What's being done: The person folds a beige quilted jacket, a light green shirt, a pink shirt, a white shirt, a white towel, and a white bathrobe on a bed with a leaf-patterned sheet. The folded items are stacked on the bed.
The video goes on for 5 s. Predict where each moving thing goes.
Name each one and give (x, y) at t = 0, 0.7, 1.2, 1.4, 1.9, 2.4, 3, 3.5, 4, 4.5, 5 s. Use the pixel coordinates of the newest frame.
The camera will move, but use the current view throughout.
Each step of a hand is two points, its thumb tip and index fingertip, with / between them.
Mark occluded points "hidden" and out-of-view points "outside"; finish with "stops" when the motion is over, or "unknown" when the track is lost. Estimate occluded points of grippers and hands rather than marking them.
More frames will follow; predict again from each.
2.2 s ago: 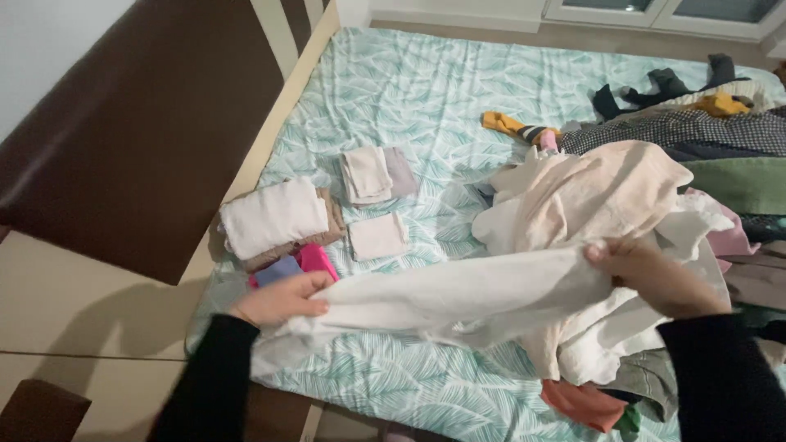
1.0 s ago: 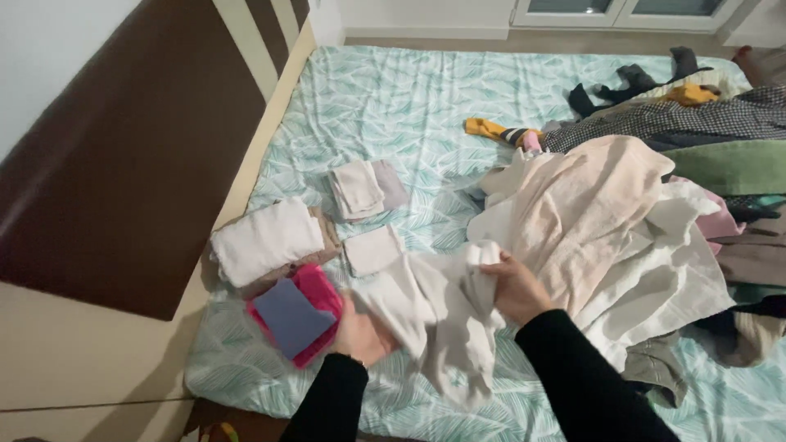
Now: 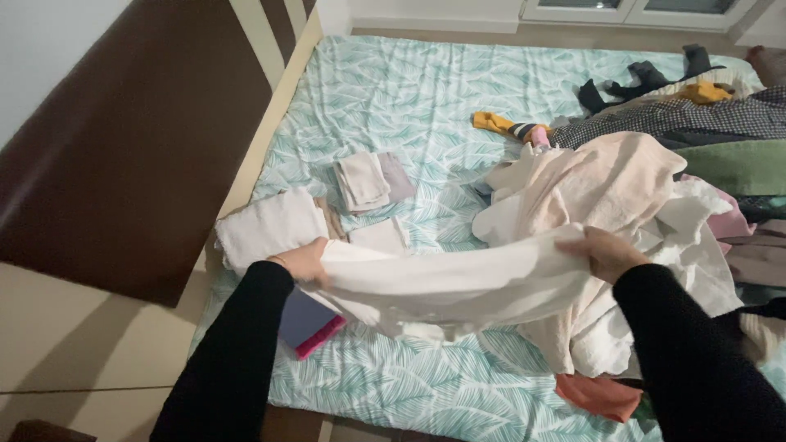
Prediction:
small white cloth: (448, 289) (427, 256) (429, 270) (432, 277) (448, 306) (434, 254) (429, 320) (420, 311) (407, 290) (389, 238) (398, 232)
left hand: (344, 281)/(331, 252) (299, 235)/(296, 216) (264, 275)/(263, 273) (312, 252)/(306, 247) (434, 302)/(443, 269) (372, 282)/(377, 273) (396, 427)/(398, 421) (390, 345)/(373, 334) (383, 323)/(376, 332) (362, 288)/(355, 255) (408, 377)/(391, 363)
right hand: (560, 239)/(570, 234) (566, 229)/(561, 219) (593, 248)/(582, 242) (542, 233)/(541, 230) (451, 295)/(453, 286) (500, 275)/(496, 267) (502, 398)/(496, 388) (460, 330)/(479, 314) (447, 314)/(452, 316) (427, 259)/(433, 242) (528, 310)/(542, 297)

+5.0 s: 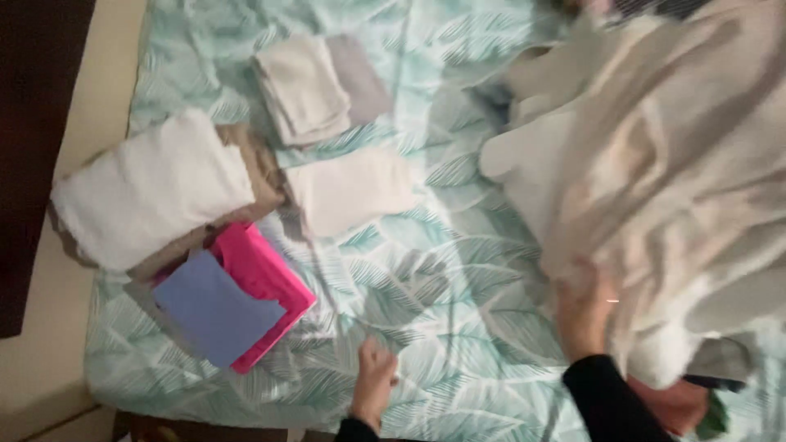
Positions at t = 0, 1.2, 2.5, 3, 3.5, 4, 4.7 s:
pale peach towel: (675, 160) (495, 352) (490, 301) (509, 387) (419, 317) (411, 321) (409, 215)
left hand: (394, 355)/(373, 335) (517, 410)/(462, 333) (496, 286)/(440, 233) (498, 368)/(509, 355) (364, 336)/(377, 328) (246, 244)/(238, 213) outside
right hand: (556, 276)/(579, 259) (588, 366)/(537, 347) (495, 344)/(494, 332) (583, 290)/(550, 280) (510, 356)/(506, 358) (556, 358)/(568, 361) (675, 220)/(679, 209)

